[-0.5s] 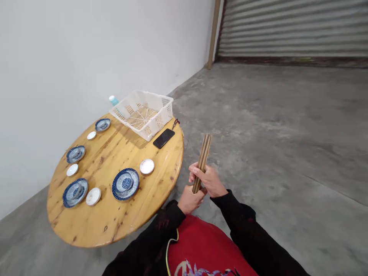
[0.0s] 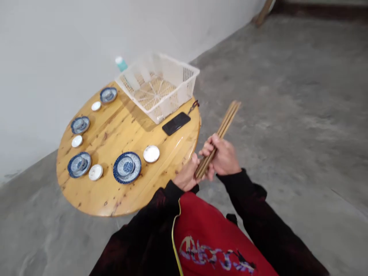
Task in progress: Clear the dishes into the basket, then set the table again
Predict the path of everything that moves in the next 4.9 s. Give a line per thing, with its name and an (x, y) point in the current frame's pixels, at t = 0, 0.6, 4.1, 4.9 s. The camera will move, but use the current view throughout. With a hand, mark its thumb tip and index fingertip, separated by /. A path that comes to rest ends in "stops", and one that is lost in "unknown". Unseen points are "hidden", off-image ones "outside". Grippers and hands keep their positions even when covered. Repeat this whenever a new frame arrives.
bundle of wooden chopsticks: (218, 140) (201, 83) (169, 88) (163, 87)
left hand: (196, 152)/(208, 167) (175, 119)/(192, 112) (154, 142)/(159, 142) (160, 145)/(167, 146)
right hand: (212, 136)/(210, 146) (194, 92)/(196, 103) (179, 94)/(179, 92) unknown

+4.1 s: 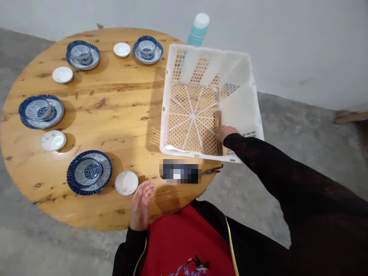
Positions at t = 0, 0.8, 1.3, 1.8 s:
bundle of wooden chopsticks: (218, 130) (217, 148) hidden hidden
left hand: (142, 186)/(149, 182) (144, 209)/(151, 201) (124, 266)/(134, 251) outside

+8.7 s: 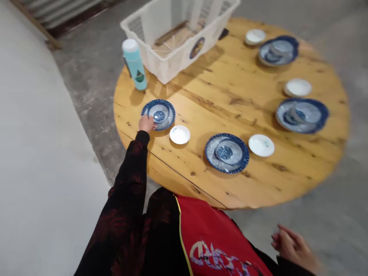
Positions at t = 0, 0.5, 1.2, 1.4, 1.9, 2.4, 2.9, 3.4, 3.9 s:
blue and white patterned bowl: (159, 114) (209, 125) (234, 150) (233, 150) (232, 148) (240, 160) (256, 189) (264, 205) (328, 213)
blue and white patterned bowl: (227, 152) (227, 152) (227, 152) (226, 154) (223, 152) (224, 161) (232, 186) (244, 199) (291, 203)
left hand: (152, 118)/(155, 121) (191, 126)/(193, 131) (222, 147)/(218, 141) (221, 147)/(216, 143) (221, 144)/(217, 142) (224, 155)/(221, 155) (237, 183)/(229, 178) (241, 192)/(237, 185) (295, 198)/(292, 197)
right hand: (279, 232)/(280, 230) (265, 174)/(257, 171) (248, 154)/(247, 149) (245, 154)/(246, 149) (241, 151)/(240, 150) (246, 164)/(239, 165) (259, 189)/(254, 192) (273, 210)/(264, 214) (338, 218)/(314, 216)

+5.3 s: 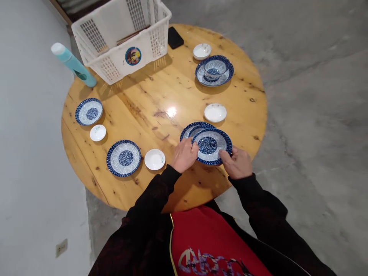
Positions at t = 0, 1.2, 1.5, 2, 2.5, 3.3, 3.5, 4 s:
blue and white patterned bowl: (210, 146) (202, 140) (201, 140) (208, 148) (235, 173) (334, 164) (324, 131) (289, 79)
blue and white patterned bowl: (210, 147) hidden hidden (208, 149) (235, 173) (333, 164) (324, 131) (288, 80)
blue and white patterned bowl: (197, 135) (201, 143) (202, 145) (208, 150) (237, 172) (339, 164) (328, 130) (291, 78)
left hand: (194, 142)/(195, 144) (191, 140)/(191, 130) (192, 136)/(185, 130) (197, 147)/(196, 139) (226, 176)/(226, 165) (323, 169)/(324, 160) (316, 136)/(315, 129) unknown
right hand: (221, 150)/(226, 159) (214, 139)/(214, 135) (209, 138)/(211, 137) (215, 151)/(212, 148) (247, 173)/(238, 168) (349, 165)/(328, 159) (338, 129)/(320, 130) (299, 74)/(289, 81)

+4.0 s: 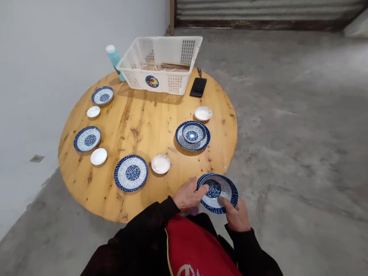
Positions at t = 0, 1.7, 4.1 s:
blue and white patterned bowl: (216, 192) (196, 135) (240, 164)
blue and white patterned bowl: (215, 192) hidden (239, 163)
blue and white patterned bowl: (214, 192) hidden (237, 163)
blue and white patterned bowl: (193, 134) hidden (236, 162)
right hand: (220, 195)/(218, 194) (203, 131)/(203, 126) (248, 163)/(233, 157)

